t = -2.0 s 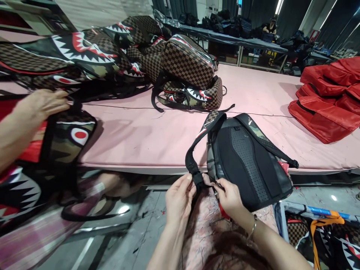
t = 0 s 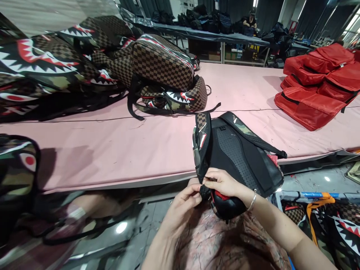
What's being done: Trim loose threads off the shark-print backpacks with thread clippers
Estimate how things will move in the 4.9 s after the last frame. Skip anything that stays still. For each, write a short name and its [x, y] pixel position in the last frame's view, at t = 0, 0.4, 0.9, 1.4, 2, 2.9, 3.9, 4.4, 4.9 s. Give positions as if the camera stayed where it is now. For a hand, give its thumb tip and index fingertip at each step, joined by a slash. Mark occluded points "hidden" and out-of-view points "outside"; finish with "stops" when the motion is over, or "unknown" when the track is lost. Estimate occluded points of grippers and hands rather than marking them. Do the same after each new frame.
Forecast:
shark-print backpack with black padded back: [237, 161] [238, 160] [237, 161] [236, 160] [236, 160] [236, 160] [231, 161] [229, 162] [228, 169]
thread clippers with red tag: [210, 180] [211, 185] [213, 176] [211, 191] [212, 191] [229, 185] [215, 208] [216, 206] [218, 166]
left hand: [204, 198]/[205, 190] [204, 197]/[203, 189] [200, 197]/[199, 188] [197, 195]/[199, 187] [199, 195]/[200, 187] [167, 205]/[166, 207] [203, 207]/[204, 211] [193, 205]/[196, 213] [190, 162]/[191, 162]
right hand: [203, 183]/[207, 188] [203, 189]/[207, 191] [211, 179]/[209, 179] [216, 198]/[213, 188] [215, 196]/[214, 187] [227, 188]/[226, 185] [218, 216]/[219, 209] [219, 213]/[219, 210] [214, 167]/[216, 167]

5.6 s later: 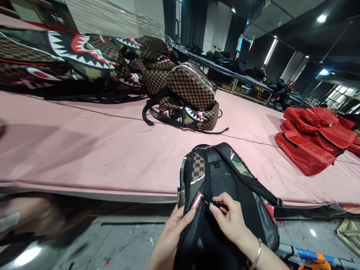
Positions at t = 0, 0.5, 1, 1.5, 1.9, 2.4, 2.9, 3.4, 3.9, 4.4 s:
shark-print backpack with black padded back: [226, 206] [223, 205] [216, 205] [214, 205] [213, 204] [211, 203] [210, 204] [209, 206] [206, 204] [205, 202]
thread clippers with red tag: [215, 204] [213, 200] [210, 198] [206, 198] [208, 192] [203, 187] [201, 186] [189, 199] [198, 182] [191, 188]
left hand: [198, 210]/[200, 200] [195, 213]/[199, 205] [186, 221]/[188, 208] [181, 220]/[187, 208] [178, 220]/[185, 208] [178, 222]/[186, 213] [176, 223]/[185, 213] [178, 225]/[182, 219] [165, 217]/[176, 191] [167, 216]/[178, 191]
right hand: [212, 209]/[213, 205] [210, 206]/[213, 203] [207, 204]/[211, 202] [201, 203]/[203, 200] [204, 198]/[207, 195] [201, 194]/[201, 190] [201, 193]/[200, 188] [187, 210]/[186, 203] [198, 185]/[195, 180] [192, 190]/[191, 186]

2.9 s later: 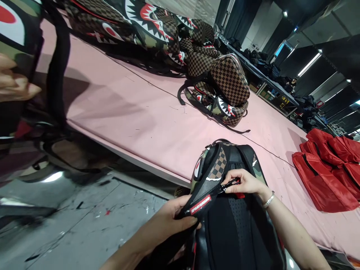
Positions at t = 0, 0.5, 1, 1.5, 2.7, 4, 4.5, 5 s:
shark-print backpack with black padded back: [233, 210] [234, 213] [234, 210] [233, 208] [245, 218] [255, 223] stops
thread clippers with red tag: [227, 186] [216, 197] [226, 181] [219, 185] [228, 213] [237, 218] [233, 215] [228, 220]
left hand: [199, 218]/[205, 208] [200, 222]/[204, 215] [196, 211]/[203, 182] [197, 209]/[204, 182] [223, 216]/[213, 184] [201, 200]/[200, 212] [217, 242]/[204, 203] [216, 240]/[204, 202]
right hand: [226, 194]/[224, 188] [213, 210]/[212, 200] [226, 185]/[223, 178] [221, 189]/[219, 183] [236, 219]/[233, 208] [228, 225]/[225, 219] [230, 221]/[229, 215] [231, 227]/[229, 218]

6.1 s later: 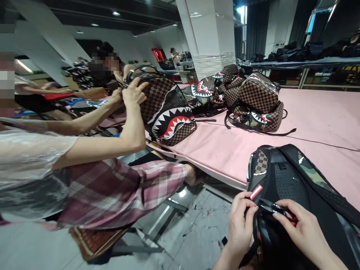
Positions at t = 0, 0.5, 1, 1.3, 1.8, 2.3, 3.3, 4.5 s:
shark-print backpack with black padded back: [298, 206] [295, 204] [301, 210] [304, 207] [308, 209] [306, 208] [306, 205] [306, 209]
thread clippers with red tag: [276, 210] [270, 209] [275, 209] [271, 211] [276, 203] [278, 200] [271, 201] [275, 196]
left hand: [252, 207]/[256, 210] [254, 209]/[257, 212] [252, 199]/[251, 205] [254, 202]/[252, 206] [243, 193]/[251, 196] [253, 197]/[252, 196] [266, 207]/[258, 198] [255, 203]/[254, 195]
right hand: [276, 215]/[275, 207] [275, 216]/[272, 210] [276, 212]/[276, 211] [273, 218]/[273, 215] [280, 209]/[280, 204] [280, 205]/[279, 202] [268, 203]/[269, 203] [279, 202]/[276, 197]

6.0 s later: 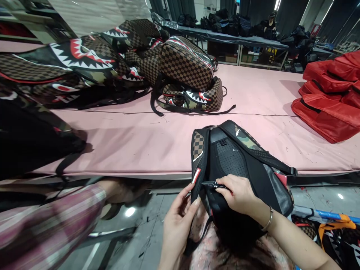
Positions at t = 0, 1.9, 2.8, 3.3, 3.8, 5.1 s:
shark-print backpack with black padded back: [239, 178] [242, 178] [230, 172] [223, 169] [217, 176] [218, 174]
thread clippers with red tag: [213, 184] [221, 197] [261, 213] [292, 170] [268, 195] [255, 199]
left hand: [199, 200]/[192, 186] [179, 191]/[183, 182] unknown
right hand: [218, 189]/[217, 186] [212, 201]/[211, 194] [252, 212]/[257, 218] [285, 173]/[282, 173] [253, 212]/[249, 199] [260, 204]/[259, 197]

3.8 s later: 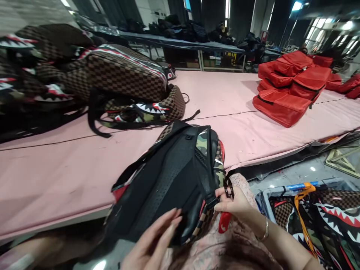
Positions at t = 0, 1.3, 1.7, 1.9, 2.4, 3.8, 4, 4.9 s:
thread clippers with red tag: [228, 189] [209, 197] [211, 194] [207, 197] [217, 197] [206, 191] [204, 194] [206, 195]
right hand: [212, 211]/[213, 199] [213, 200]/[214, 194] [214, 194]/[218, 192] [209, 199]/[212, 193] [204, 214]/[205, 192] [209, 192]/[209, 190] [208, 195]/[207, 191] [207, 198]/[207, 194]

